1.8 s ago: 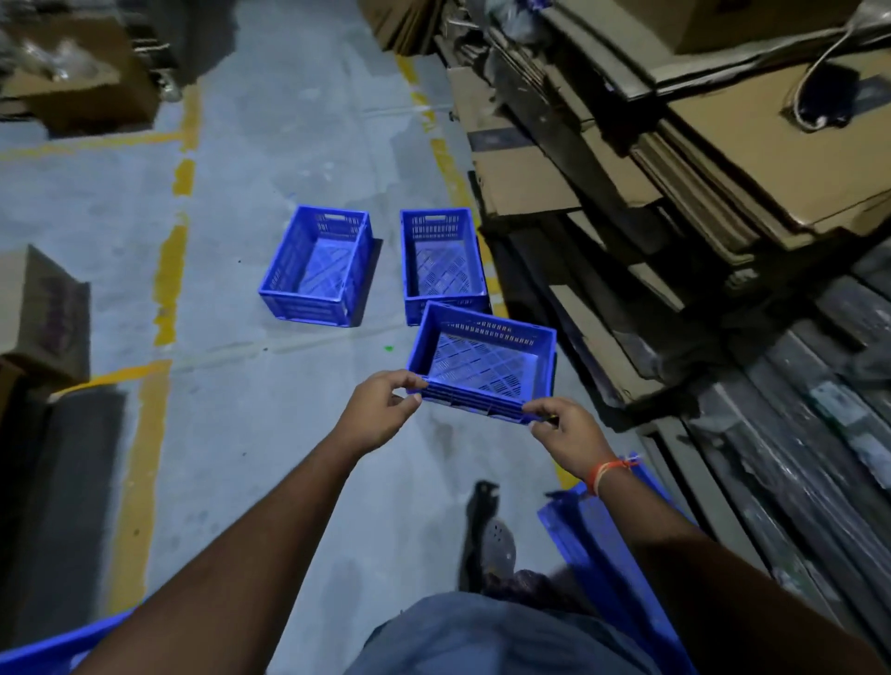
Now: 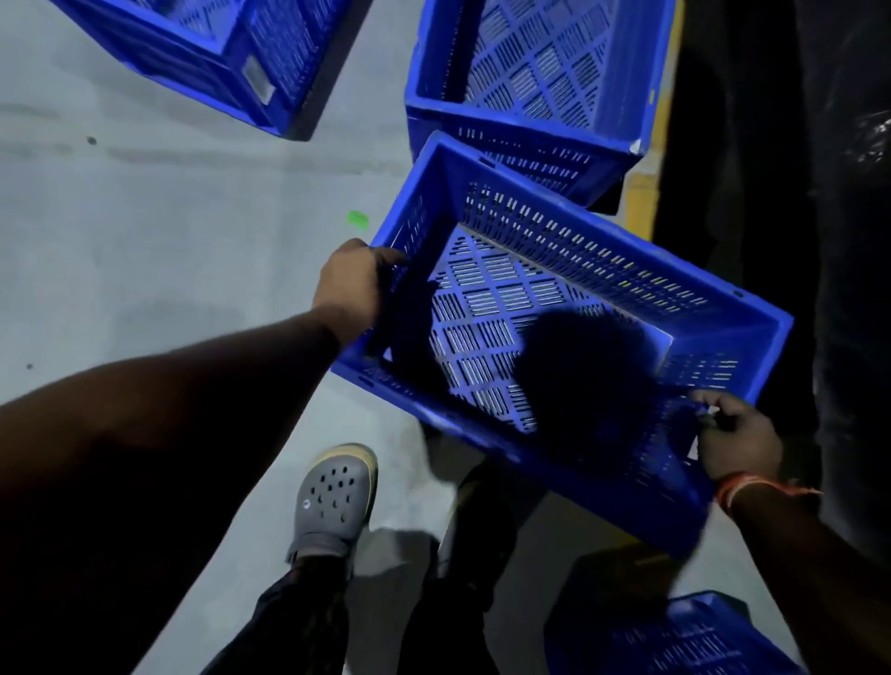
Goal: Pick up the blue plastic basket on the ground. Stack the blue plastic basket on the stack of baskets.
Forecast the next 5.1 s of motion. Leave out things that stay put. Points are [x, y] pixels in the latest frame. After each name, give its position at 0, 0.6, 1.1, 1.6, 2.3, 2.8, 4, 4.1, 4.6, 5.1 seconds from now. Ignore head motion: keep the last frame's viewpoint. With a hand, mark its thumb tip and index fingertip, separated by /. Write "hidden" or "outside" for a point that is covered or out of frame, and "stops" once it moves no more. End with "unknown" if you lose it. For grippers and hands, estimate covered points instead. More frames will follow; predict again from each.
blue plastic basket: [546, 341] hidden hidden hidden hidden hidden hidden hidden outside outside

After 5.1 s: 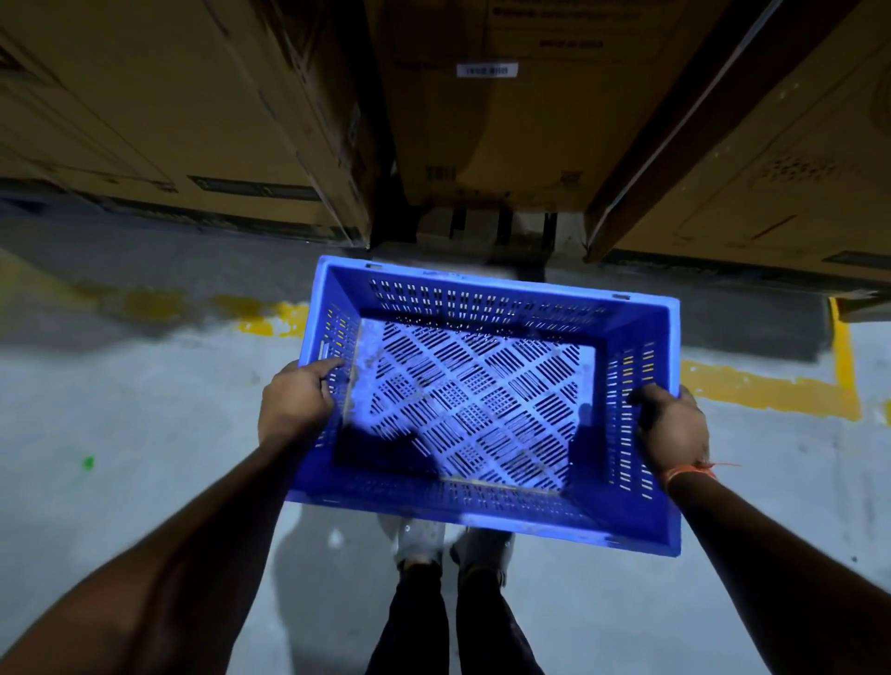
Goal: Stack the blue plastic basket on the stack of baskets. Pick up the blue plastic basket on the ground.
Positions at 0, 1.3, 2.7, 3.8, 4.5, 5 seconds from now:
blue plastic basket: [484, 404] [539, 567] stops
left hand: [319, 385]/[338, 360] [468, 393]/[476, 352] unknown
right hand: [647, 424]/[635, 402] [735, 490]/[726, 439] unknown

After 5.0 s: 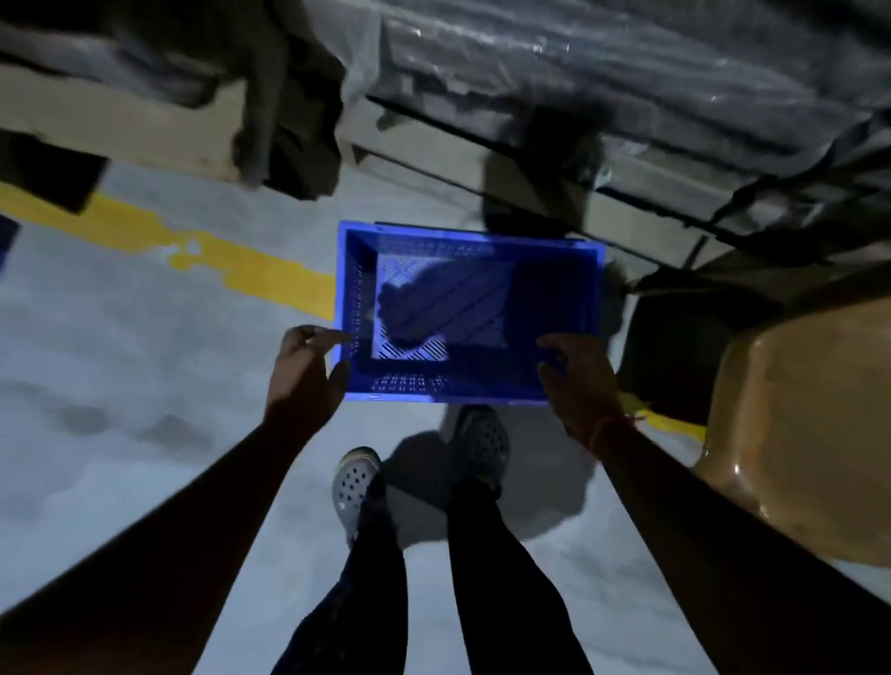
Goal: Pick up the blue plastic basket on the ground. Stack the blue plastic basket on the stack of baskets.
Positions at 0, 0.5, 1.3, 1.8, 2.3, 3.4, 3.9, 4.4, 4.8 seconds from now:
blue plastic basket: [466, 315] [465, 313] [472, 337] [466, 432] outside hidden hidden outside outside
left hand: [339, 370]/[345, 344] [363, 336]/[358, 316] [349, 332]/[353, 319] [146, 464]/[151, 434] outside unknown
right hand: [544, 368]/[541, 345] [575, 335]/[582, 318] [598, 338]/[594, 321] unknown

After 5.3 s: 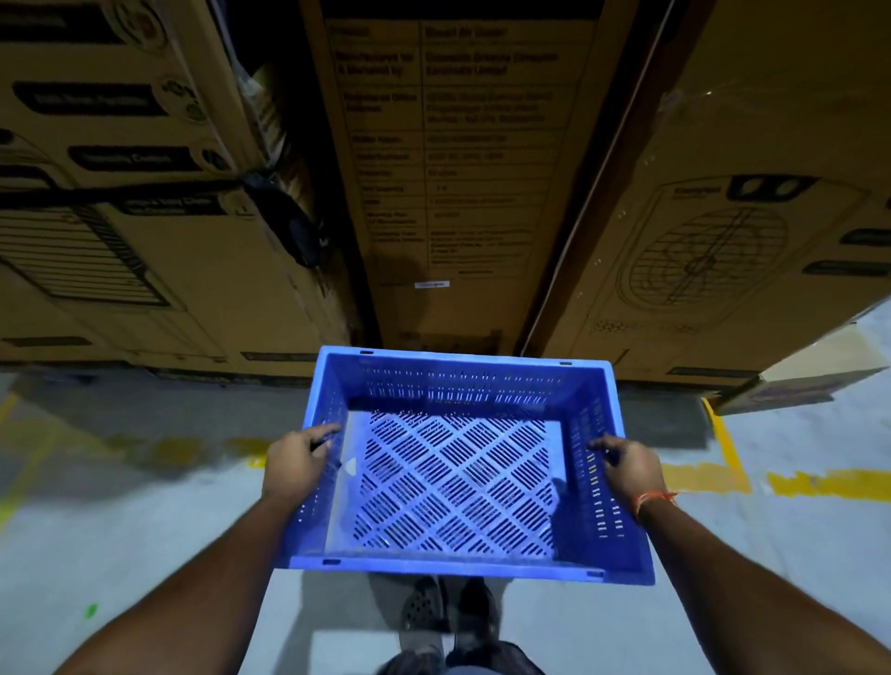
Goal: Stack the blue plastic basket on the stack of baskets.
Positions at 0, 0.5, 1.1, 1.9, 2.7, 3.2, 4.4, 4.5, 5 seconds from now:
blue plastic basket: [464, 466] [458, 468] [446, 470] [461, 474] [455, 475] [455, 477] [445, 475] [444, 473] [435, 470]
right hand: [607, 463]/[591, 447] [611, 457]/[586, 441] [592, 460]/[570, 444] [594, 464]/[576, 447] [584, 462]/[570, 451] [579, 459]/[567, 448] [583, 472]/[567, 458] [584, 471]/[566, 457] [572, 469]/[564, 454]

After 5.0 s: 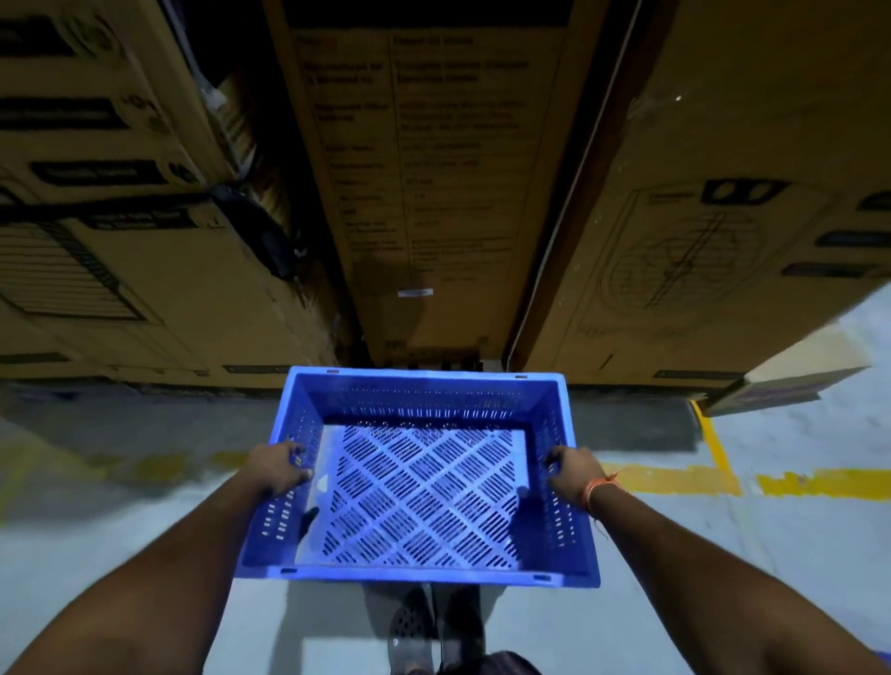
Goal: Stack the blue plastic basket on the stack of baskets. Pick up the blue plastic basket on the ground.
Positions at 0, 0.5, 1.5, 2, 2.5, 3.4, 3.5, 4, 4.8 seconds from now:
blue plastic basket: [422, 480] [422, 465] [441, 442] stops
left hand: [311, 472]/[298, 450] [322, 458]/[302, 443] [454, 533]/[458, 503] outside outside outside outside outside outside
right hand: [552, 479]/[544, 464] [556, 473]/[551, 454] [618, 614]/[614, 575] outside outside outside outside outside outside

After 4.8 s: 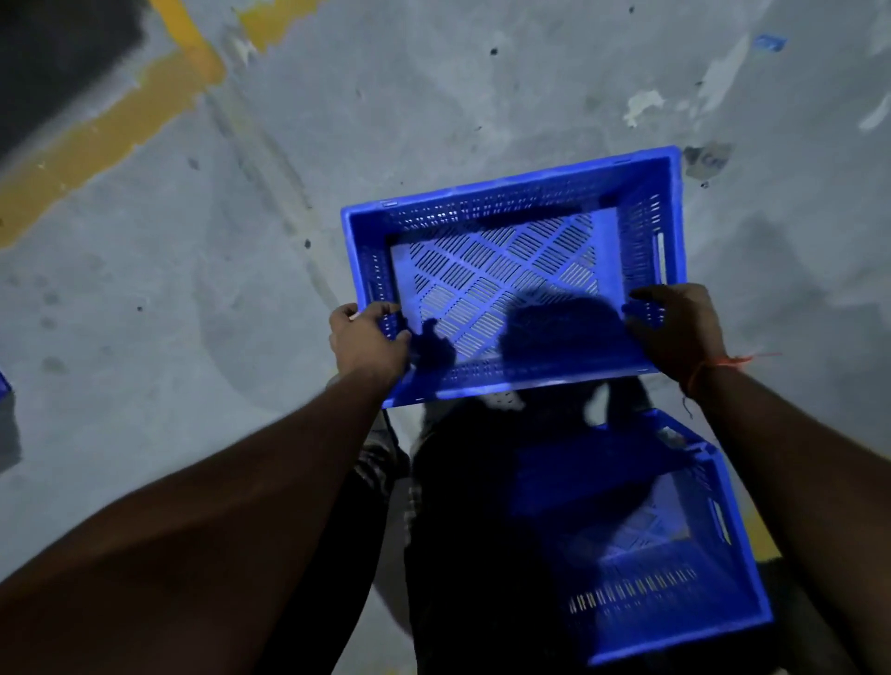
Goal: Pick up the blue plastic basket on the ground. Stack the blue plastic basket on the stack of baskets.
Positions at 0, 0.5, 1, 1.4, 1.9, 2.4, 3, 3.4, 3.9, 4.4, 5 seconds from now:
blue plastic basket: [512, 276] [513, 285] [515, 294] [380, 266] outside outside outside outside outside outside outside
left hand: [404, 333]/[394, 311] [403, 316]/[398, 298] [301, 264]/[307, 235] outside unknown
right hand: [629, 323]/[639, 299] [638, 285]/[642, 270] [695, 305]/[681, 284] [663, 180]/[627, 128] unknown

